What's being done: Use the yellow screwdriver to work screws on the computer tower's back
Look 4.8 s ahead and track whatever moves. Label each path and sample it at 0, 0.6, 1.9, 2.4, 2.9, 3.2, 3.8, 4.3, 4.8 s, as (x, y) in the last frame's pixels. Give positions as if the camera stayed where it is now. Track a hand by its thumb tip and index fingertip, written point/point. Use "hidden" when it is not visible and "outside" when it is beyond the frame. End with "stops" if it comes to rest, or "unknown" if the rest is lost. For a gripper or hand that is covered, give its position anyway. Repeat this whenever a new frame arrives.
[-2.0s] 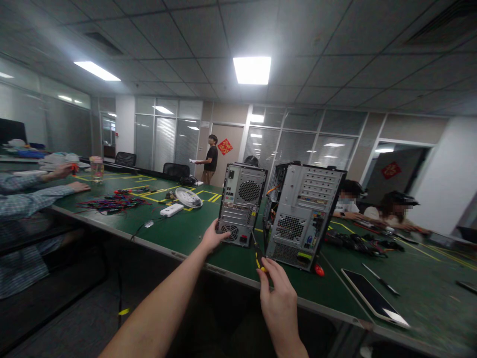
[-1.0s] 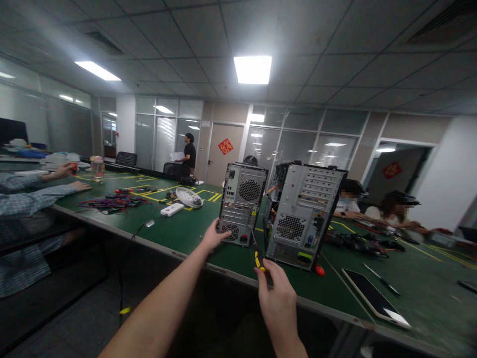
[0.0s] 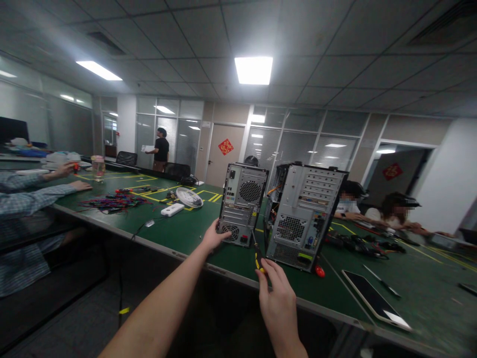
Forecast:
right hand: (261, 271)/(259, 259) (260, 271)/(258, 261) (254, 270)/(256, 262) (252, 265)/(254, 265) (250, 263)/(251, 258) (258, 256)/(257, 251) (258, 262)/(259, 265) (259, 259)/(259, 263) (258, 258)/(258, 261)

